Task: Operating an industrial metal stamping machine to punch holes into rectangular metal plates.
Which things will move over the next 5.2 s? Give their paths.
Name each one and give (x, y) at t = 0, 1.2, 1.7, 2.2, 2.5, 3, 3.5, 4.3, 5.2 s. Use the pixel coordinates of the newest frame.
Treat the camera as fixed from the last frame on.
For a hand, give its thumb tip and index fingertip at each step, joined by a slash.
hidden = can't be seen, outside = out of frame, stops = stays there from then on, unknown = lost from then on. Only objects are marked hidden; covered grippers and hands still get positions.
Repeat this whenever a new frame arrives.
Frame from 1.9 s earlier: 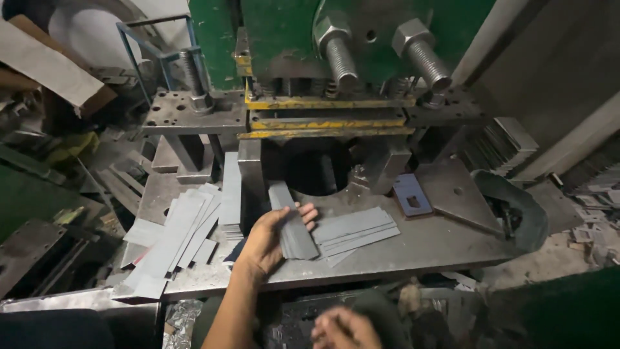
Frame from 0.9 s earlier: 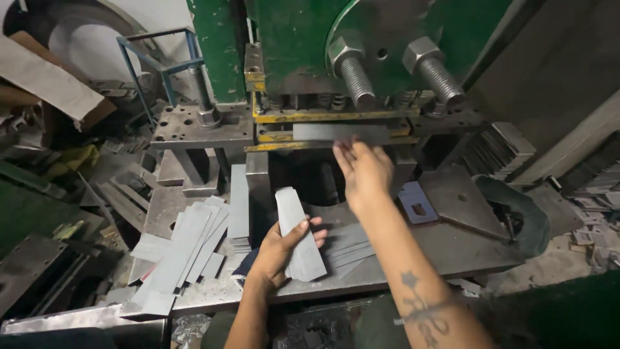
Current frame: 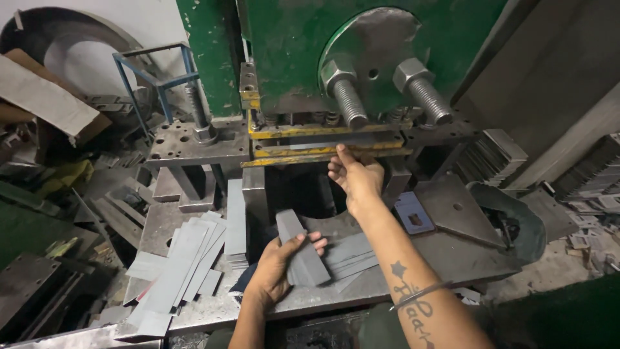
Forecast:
grey metal strip: (337, 144) (368, 229) (360, 249) (360, 249) (360, 249) (360, 249) (360, 249) hidden hidden
grey metal strip: hidden hidden (319, 247) (333, 151) (327, 146) (335, 143) (341, 180) (352, 249) (352, 249)
grey metal strip: hidden hidden hidden hidden hidden hidden hidden (315, 239) (337, 156)
left hand: (301, 237)/(310, 236) (305, 241)/(306, 233) (310, 246)/(305, 235) (301, 235)/(302, 232) (301, 235)/(303, 232) (298, 232)/(302, 231) (299, 240)/(304, 228) (302, 242)/(296, 231) (300, 233)/(306, 229)
right hand: (342, 149)/(339, 155) (372, 232)/(368, 233) (321, 247)/(323, 244) (343, 152)/(343, 154) (330, 150)/(329, 153) (340, 148)/(339, 152) (340, 149)/(340, 151) (368, 253)/(367, 261) (339, 164)/(342, 164)

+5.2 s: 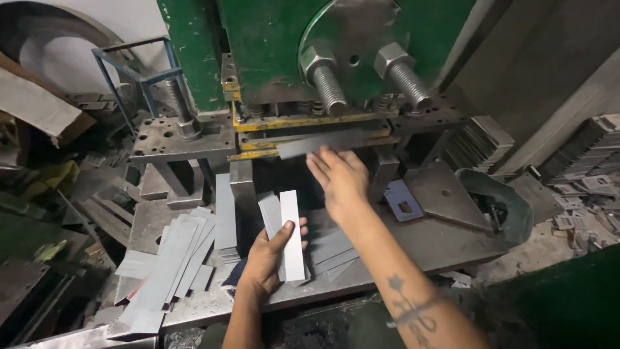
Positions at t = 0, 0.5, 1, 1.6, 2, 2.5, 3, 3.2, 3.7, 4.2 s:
grey metal strip: (322, 143) (317, 135) (323, 135) (330, 154) (335, 168) (337, 239) stops
grey metal strip: (292, 236) (290, 235) (292, 236) (295, 233) (295, 232) (303, 231) (322, 165) (321, 139) (320, 135) (323, 134)
left hand: (290, 225)/(296, 221) (288, 225)/(294, 220) (286, 226)/(296, 223) (286, 241)/(293, 221) (287, 241)/(294, 220) (294, 237)/(290, 222) (295, 235)/(291, 221) (296, 235)/(295, 223) (296, 235)/(297, 222) (288, 239)/(295, 221)
right hand: (327, 153)/(329, 154) (324, 139)/(323, 141) (322, 140)/(322, 148) (322, 142)/(322, 144) (346, 173)/(344, 174) (339, 239)/(342, 250) (330, 168)/(335, 172) (327, 146)/(324, 147) stops

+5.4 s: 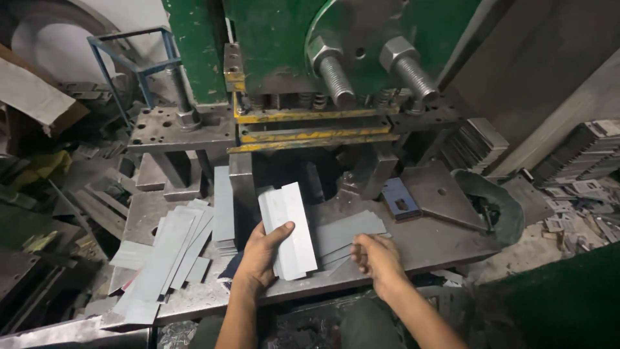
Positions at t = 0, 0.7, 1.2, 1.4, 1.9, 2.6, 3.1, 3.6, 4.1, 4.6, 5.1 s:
grey metal strip: (300, 227) (320, 136) (317, 130) (320, 129) (321, 131) (329, 187) (335, 232) stops
grey metal strip: hidden hidden hidden hidden hidden hidden (301, 229) (306, 217) (307, 131) (314, 131) (330, 156)
right hand: (359, 241)/(355, 240) (326, 142)/(334, 142) (323, 131)/(327, 140) (327, 130)/(332, 142) (325, 133)/(332, 142) (327, 128)/(334, 131) (358, 242)/(355, 244) (318, 214)/(317, 212) (315, 136)/(315, 139) (326, 132)/(328, 140) (326, 136)/(329, 139)

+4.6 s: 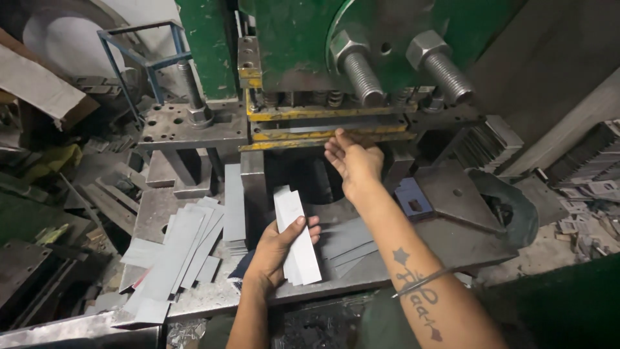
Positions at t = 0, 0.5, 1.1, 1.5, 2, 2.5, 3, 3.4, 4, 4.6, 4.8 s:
grey metal strip: (334, 128) (352, 154) (381, 195) (367, 229) (367, 229) (367, 229) (367, 229) (367, 229) (367, 229) hidden hidden
grey metal strip: hidden hidden (309, 228) (311, 229) (316, 232) (355, 149) (336, 129) (338, 129) (349, 182) (360, 231) (363, 233)
right hand: (339, 129)/(341, 137) (339, 133)/(341, 136) (379, 205)/(379, 204) (364, 239)/(361, 242) (319, 230)/(330, 223) (352, 155)/(357, 156) (336, 131)/(337, 139) (338, 130)/(341, 140) (341, 136)/(338, 133) (367, 247)/(364, 249) (383, 237)/(385, 237)

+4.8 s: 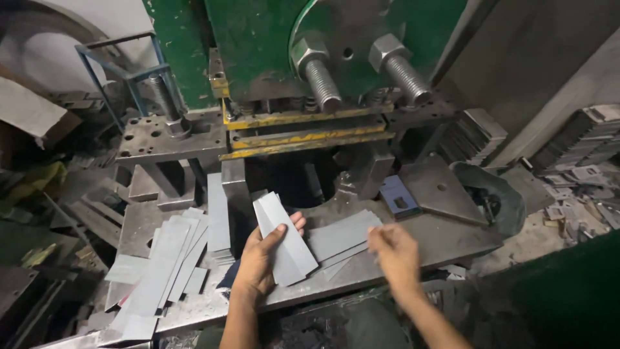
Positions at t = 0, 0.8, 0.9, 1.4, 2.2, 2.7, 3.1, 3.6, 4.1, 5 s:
grey metal strip: hidden hidden hidden hidden hidden hidden hidden hidden (295, 233) (306, 135)
smartphone: (398, 196) (437, 224) (451, 238) (484, 260) (456, 235) (403, 197) (397, 192) (397, 195) (396, 201) (396, 201)
right hand: (371, 235)/(372, 235) (441, 258)/(468, 230) (458, 275)/(477, 232) (485, 299)/(513, 249) (453, 268)/(475, 220) (392, 211)/(414, 179) (388, 209)/(394, 184) (389, 208)/(393, 176) (378, 203)/(394, 189) (318, 140)/(320, 140)

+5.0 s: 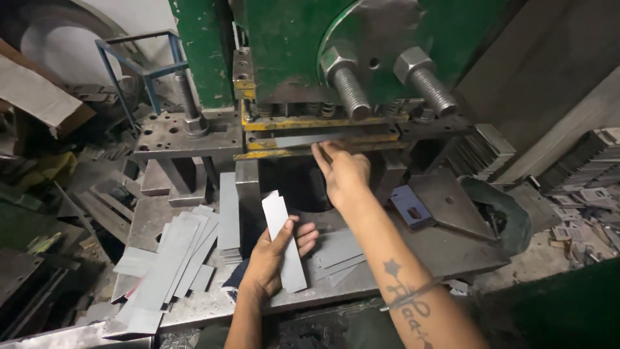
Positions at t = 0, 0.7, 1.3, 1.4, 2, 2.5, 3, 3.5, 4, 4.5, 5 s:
bunch of grey metal strips: (284, 241) (288, 245) (294, 243) (297, 242) (286, 247) (283, 251) (283, 254) (285, 255) (285, 260) (285, 269) (286, 270)
grey metal strip: (320, 140) (329, 134) (341, 174) (343, 182) (360, 240) stops
grey metal strip: hidden hidden hidden hidden hidden (299, 249) (299, 252) (300, 254) (305, 259) (327, 159) (324, 156)
left hand: (288, 223)/(296, 220) (287, 223)/(297, 222) (290, 242)/(297, 224) (292, 238)/(294, 223) (290, 241)/(291, 225) (294, 244)/(295, 236) (294, 246)/(297, 237) (300, 242)/(293, 235) (303, 260)/(296, 246) (287, 261)/(292, 247) (282, 272)/(291, 250)
right hand: (330, 145)/(333, 146) (338, 146)/(338, 145) (338, 147)/(335, 142) (341, 141)/(340, 140) (359, 253)/(357, 256) (364, 262)/(358, 274) (366, 273)/(360, 274) (363, 270)/(360, 271) (309, 255)/(312, 252) (338, 171)/(344, 168) (335, 163)/(338, 161)

